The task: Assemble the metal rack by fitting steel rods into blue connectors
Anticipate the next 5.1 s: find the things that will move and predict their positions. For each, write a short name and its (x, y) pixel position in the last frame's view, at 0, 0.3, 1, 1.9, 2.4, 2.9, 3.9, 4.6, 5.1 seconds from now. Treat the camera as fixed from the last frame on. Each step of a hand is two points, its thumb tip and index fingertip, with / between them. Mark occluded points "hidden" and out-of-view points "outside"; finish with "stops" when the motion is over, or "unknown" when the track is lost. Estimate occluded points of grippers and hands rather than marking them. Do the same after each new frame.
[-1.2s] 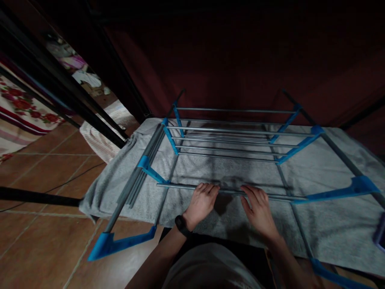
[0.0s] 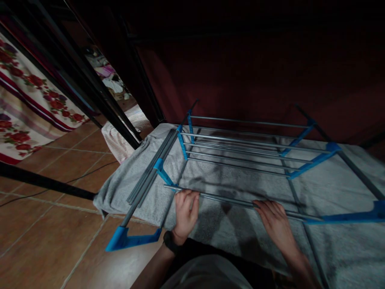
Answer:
left hand: (196, 198)/(199, 195) (172, 192)/(170, 193) (174, 190)/(169, 184) (175, 183)/(174, 182) (177, 183)/(174, 181) (179, 182)/(175, 182) (177, 187)/(175, 183) unknown
right hand: (257, 211)/(252, 204) (257, 213)/(253, 204) (255, 213)/(252, 204) (255, 212)/(251, 203) (245, 206)/(237, 197) (201, 197)/(197, 191) (172, 190)/(173, 187) (168, 189)/(175, 186) (168, 187)/(174, 185)

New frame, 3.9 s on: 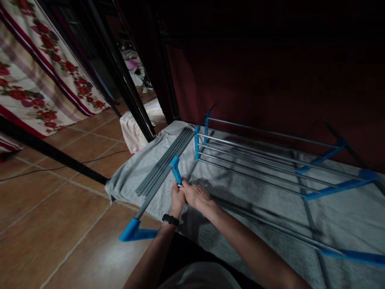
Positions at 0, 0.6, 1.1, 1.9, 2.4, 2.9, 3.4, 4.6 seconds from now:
right hand: (181, 189)/(182, 186) (178, 187)/(183, 185) (178, 185)/(183, 184) (184, 187)/(183, 184) (187, 187)/(184, 187) (187, 187)/(185, 188) (215, 209)/(211, 199) (215, 205)/(211, 200)

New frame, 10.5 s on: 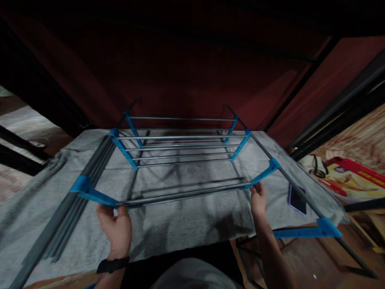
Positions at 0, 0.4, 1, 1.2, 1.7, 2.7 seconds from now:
left hand: (126, 204)/(112, 199) (126, 209)/(105, 203) outside/(133, 286) outside unknown
right hand: (251, 187)/(254, 178) (247, 190)/(253, 180) (222, 210)/(222, 201) (219, 213)/(217, 202) stops

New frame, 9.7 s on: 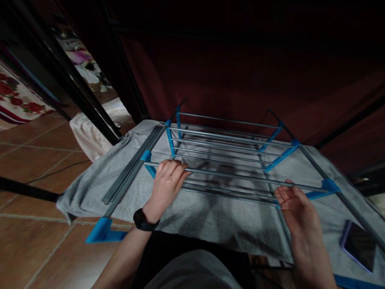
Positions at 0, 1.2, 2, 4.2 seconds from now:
left hand: (187, 174)/(188, 169) (189, 173)/(190, 166) (189, 173)/(190, 166) (195, 170)/(190, 170)

